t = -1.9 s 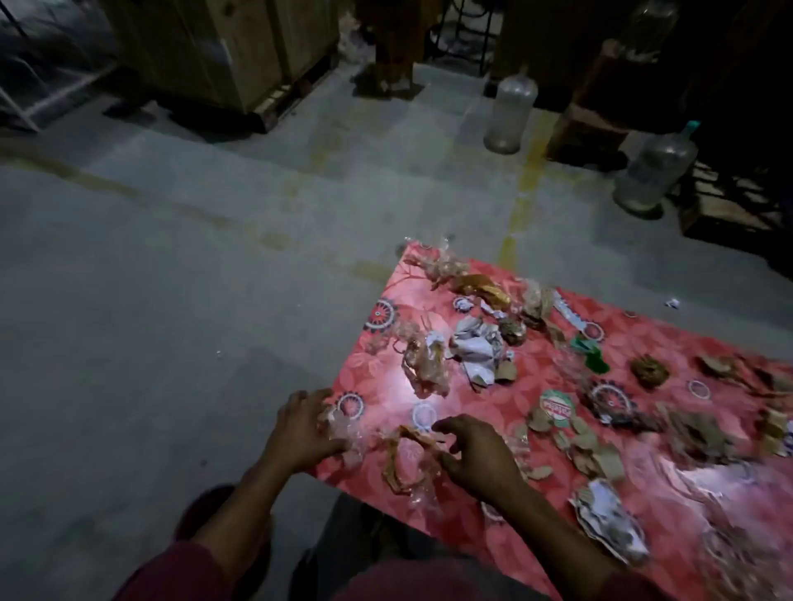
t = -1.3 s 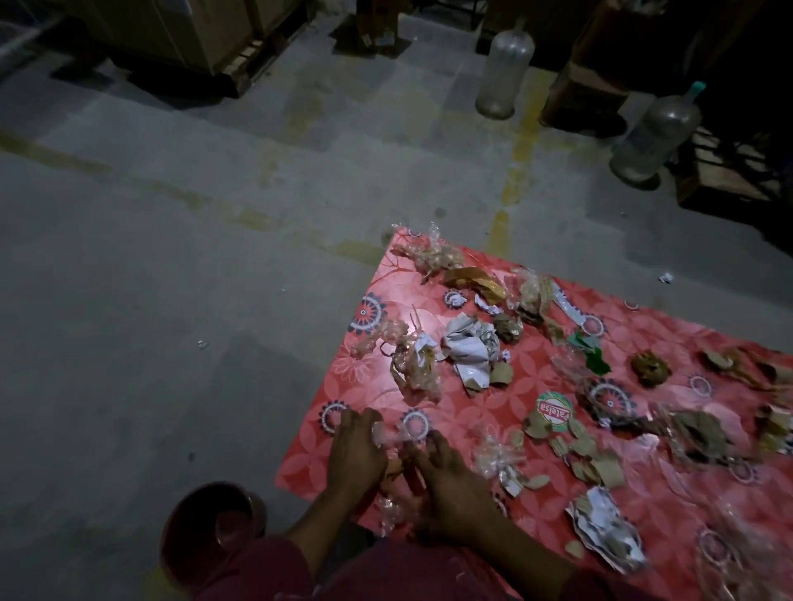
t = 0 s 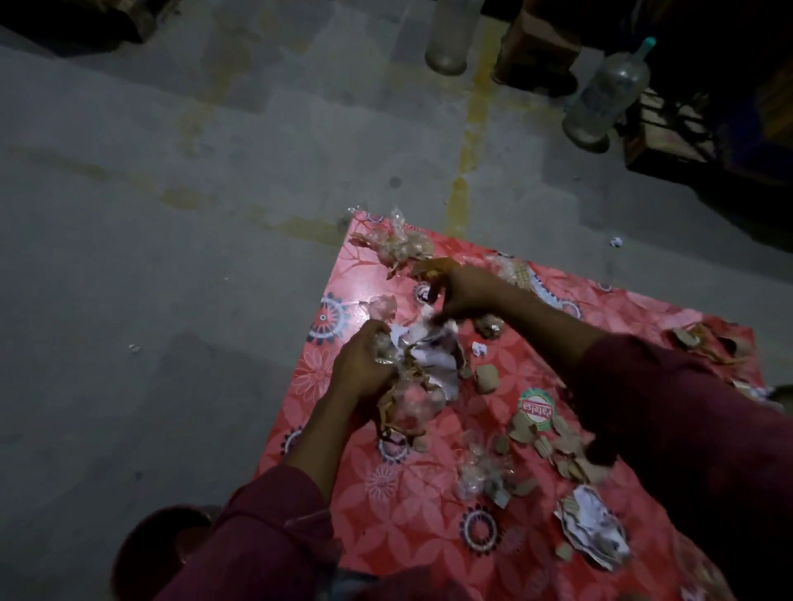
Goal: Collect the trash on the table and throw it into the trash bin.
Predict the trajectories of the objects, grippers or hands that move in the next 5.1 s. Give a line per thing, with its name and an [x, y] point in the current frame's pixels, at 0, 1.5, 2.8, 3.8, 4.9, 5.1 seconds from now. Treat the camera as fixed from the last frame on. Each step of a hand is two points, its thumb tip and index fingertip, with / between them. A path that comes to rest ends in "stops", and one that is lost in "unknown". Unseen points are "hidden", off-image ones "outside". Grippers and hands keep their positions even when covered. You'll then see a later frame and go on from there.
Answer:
crumpled clear plastic wrappers with white scrap: [394, 349] [378, 308] [338, 349] outside [127, 590] outside
left hand: [397, 372]/[395, 333] [381, 320]/[378, 280] [353, 364]/[332, 318] outside outside/[148, 574] outside/[120, 587]
right hand: [432, 324]/[434, 300] [354, 213]/[354, 192] [360, 356]/[339, 318] outside [170, 587]/[163, 583] outside/[120, 598]

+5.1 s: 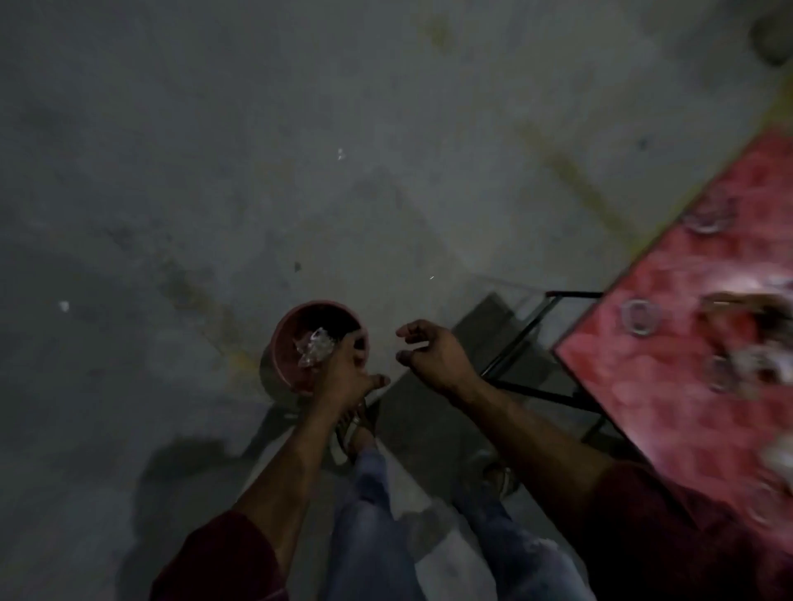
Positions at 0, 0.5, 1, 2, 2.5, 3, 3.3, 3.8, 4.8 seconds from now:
crumpled white paper bunch: outside outside outside outside outside outside outside [577, 323] [310, 350]
left hand: [390, 383]/[367, 335] outside outside outside outside outside outside [610, 359]/[569, 304] [320, 365]/[301, 336]
right hand: [399, 358]/[398, 341] outside outside outside outside outside outside [590, 351]/[574, 321] [317, 370]/[315, 329]

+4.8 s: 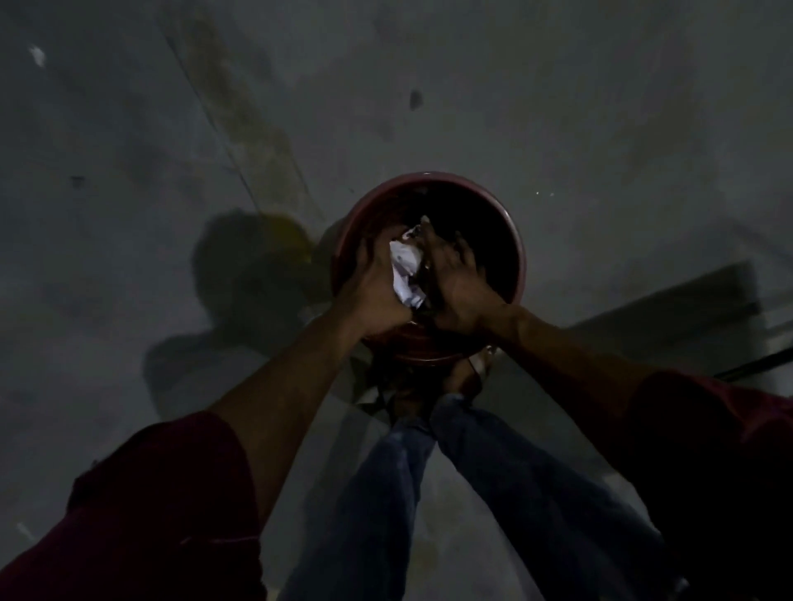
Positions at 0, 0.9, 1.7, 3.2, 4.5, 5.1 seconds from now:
crumpled white paper bunch: [408, 270] [458, 332] stops

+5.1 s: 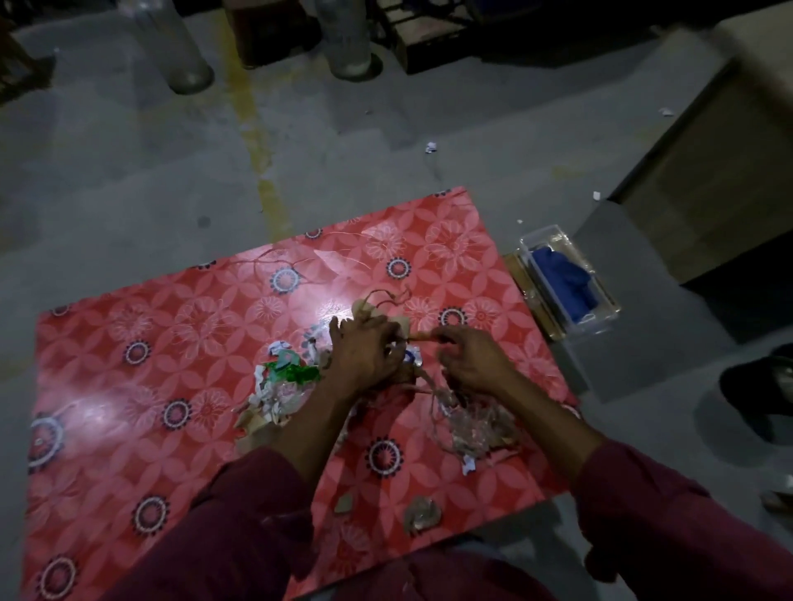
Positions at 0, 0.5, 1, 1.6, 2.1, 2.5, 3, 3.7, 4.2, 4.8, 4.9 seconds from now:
brownish crumpled plastic wad: [477, 425] [463, 415] [423, 429] [293, 458] outside outside outside outside stops
white wrapper with blue logo: [409, 354] [414, 375] stops
left hand: [404, 343]/[397, 332] [433, 518]/[426, 430] [430, 443]/[416, 418] [269, 497]/[270, 471] outside outside outside outside outside outside outside
right hand: [440, 354]/[430, 336] [474, 461]/[474, 347] [418, 438]/[413, 415] [285, 487]/[279, 489] outside outside outside outside outside outside outside

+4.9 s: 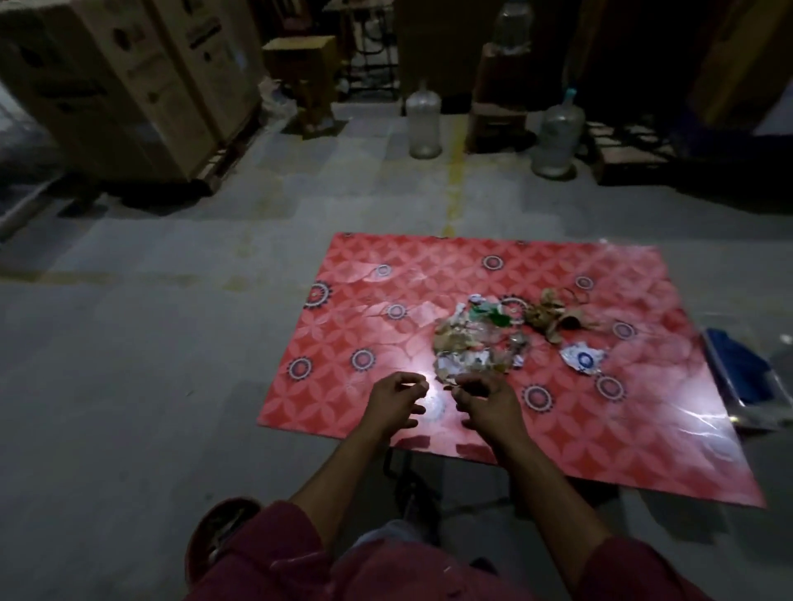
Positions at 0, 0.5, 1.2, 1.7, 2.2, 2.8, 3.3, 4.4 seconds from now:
green wrapper with mixed scraps: [488, 312] [488, 312] [488, 312] [501, 331] [491, 341] [471, 321] [365, 381] [85, 544]
left hand: [423, 388]/[424, 386] [432, 368]/[407, 340] [471, 304]/[450, 297] [498, 358]/[491, 297] [494, 350]/[485, 320] [475, 321]/[464, 308] [366, 394]/[351, 371] [78, 558]/[61, 542]
right hand: [455, 396]/[455, 389] [537, 376]/[544, 361] [576, 296]/[573, 302] [524, 352]/[515, 298] [499, 350]/[490, 313] [485, 329]/[470, 306] [380, 392]/[366, 367] [84, 557]/[66, 533]

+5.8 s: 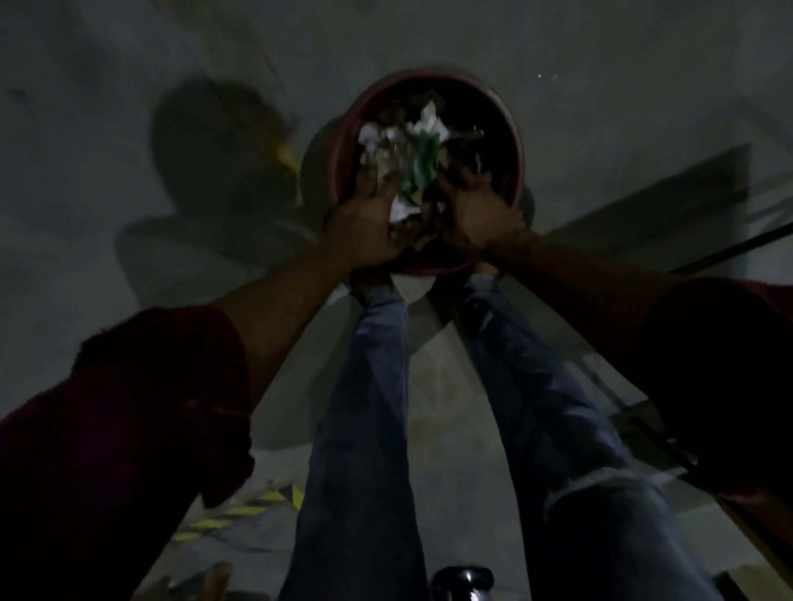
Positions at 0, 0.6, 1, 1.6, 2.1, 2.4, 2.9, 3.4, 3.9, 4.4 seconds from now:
green wrapper with mixed scraps: [415, 161] [427, 176] stops
left hand: [420, 223]/[393, 169] [372, 287]/[365, 243] unknown
right hand: [427, 217]/[435, 188] [490, 264]/[498, 226] unknown

